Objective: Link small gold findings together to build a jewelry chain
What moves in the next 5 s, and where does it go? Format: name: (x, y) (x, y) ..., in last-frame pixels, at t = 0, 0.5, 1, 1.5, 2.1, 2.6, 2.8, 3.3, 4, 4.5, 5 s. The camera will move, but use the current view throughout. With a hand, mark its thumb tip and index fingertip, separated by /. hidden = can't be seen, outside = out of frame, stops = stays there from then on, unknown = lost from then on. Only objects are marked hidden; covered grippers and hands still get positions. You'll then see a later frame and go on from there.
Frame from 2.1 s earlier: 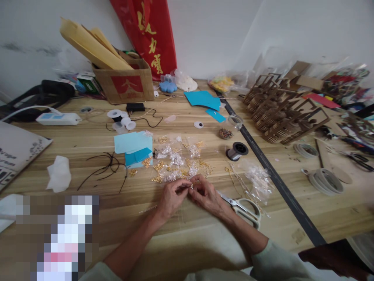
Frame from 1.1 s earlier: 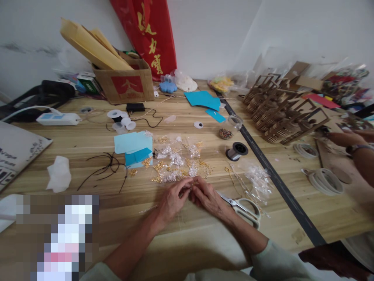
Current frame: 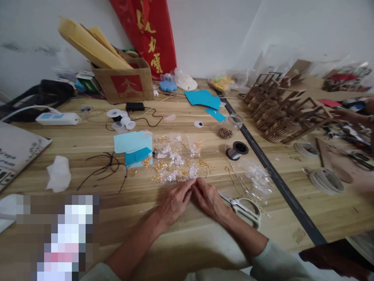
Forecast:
small gold chain piece with ring pendant: hidden (193, 187) (193, 190) (192, 197) (192, 197) (192, 195) (191, 196) stops
left hand: (190, 191)/(198, 181) (188, 189)/(194, 179) (191, 188)/(196, 190) (194, 190)/(194, 194) (187, 196)/(195, 195) (181, 194)/(187, 193) (181, 193)/(183, 199) (179, 193)/(179, 201) (184, 188)/(186, 190) (186, 183)/(189, 184) (190, 185)/(189, 189)
right hand: (194, 188)/(194, 191) (196, 181)/(196, 185) (196, 182)/(197, 186) (196, 182)/(196, 186) (201, 183)/(200, 185) (203, 183)/(202, 184) (204, 183)/(202, 184) (204, 183)/(202, 183) (203, 183)/(202, 183) (203, 183)/(201, 185) (201, 184)/(198, 183)

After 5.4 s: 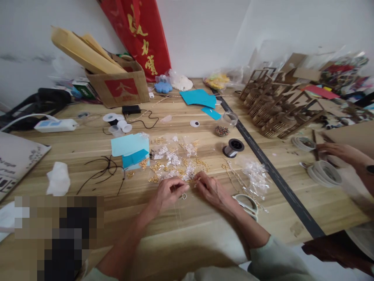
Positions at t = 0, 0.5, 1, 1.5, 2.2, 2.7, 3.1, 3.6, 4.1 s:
small gold chain piece with ring pendant: (184, 196) (186, 199) (188, 202) (186, 199) (184, 195) (185, 193) (186, 190) stops
left hand: (188, 186)/(187, 193) (191, 198)/(189, 205) (188, 205)/(188, 212) (186, 197)/(185, 203) (176, 197)/(179, 200) (180, 194)/(181, 198) (184, 191)/(185, 193) (186, 190)/(184, 191) (188, 191)/(183, 190)
right hand: (198, 182)/(195, 182) (197, 183)/(195, 184) (194, 205)/(192, 200) (192, 199)/(191, 202) (195, 199)/(193, 202) (192, 199)/(191, 202) (190, 194)/(190, 198) (187, 192)/(191, 196) (186, 192)/(190, 196)

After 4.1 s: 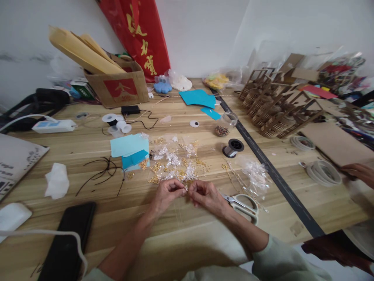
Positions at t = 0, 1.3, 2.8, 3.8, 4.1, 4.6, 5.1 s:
right hand: (186, 193)/(191, 197) (185, 195)/(190, 198) (187, 190)/(192, 194) (186, 195)/(191, 197) (186, 192)/(190, 195) (188, 189)/(191, 193) (188, 188)/(190, 188)

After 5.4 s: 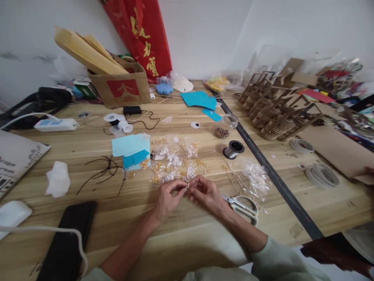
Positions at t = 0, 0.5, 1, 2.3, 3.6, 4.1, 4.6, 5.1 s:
right hand: (189, 189)/(190, 188) (190, 189)/(189, 191) (190, 188)/(190, 190) (190, 192)/(190, 195) (189, 190)/(190, 194) (189, 192)/(190, 196) stops

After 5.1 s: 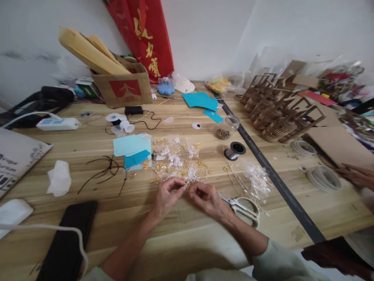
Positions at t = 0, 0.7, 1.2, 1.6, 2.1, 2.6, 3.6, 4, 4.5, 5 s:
small gold chain piece with ring pendant: (187, 185) (188, 185) (190, 185) (190, 186) (191, 188) (191, 190) (188, 194) (189, 193) (189, 194) (188, 196)
left hand: (185, 187)/(185, 187) (187, 188)/(187, 189) (188, 189)/(188, 190) (187, 190)/(190, 191) (187, 190)/(191, 192) (188, 191)/(191, 193) (188, 188)/(188, 192) (190, 194)/(190, 194) stops
right hand: (190, 194)/(191, 199) (190, 193)/(191, 198) (191, 191)/(191, 194) (191, 191)/(191, 188) (190, 192)/(187, 188) (192, 189)/(191, 192) (192, 189)/(191, 192) (190, 191)/(191, 195) stops

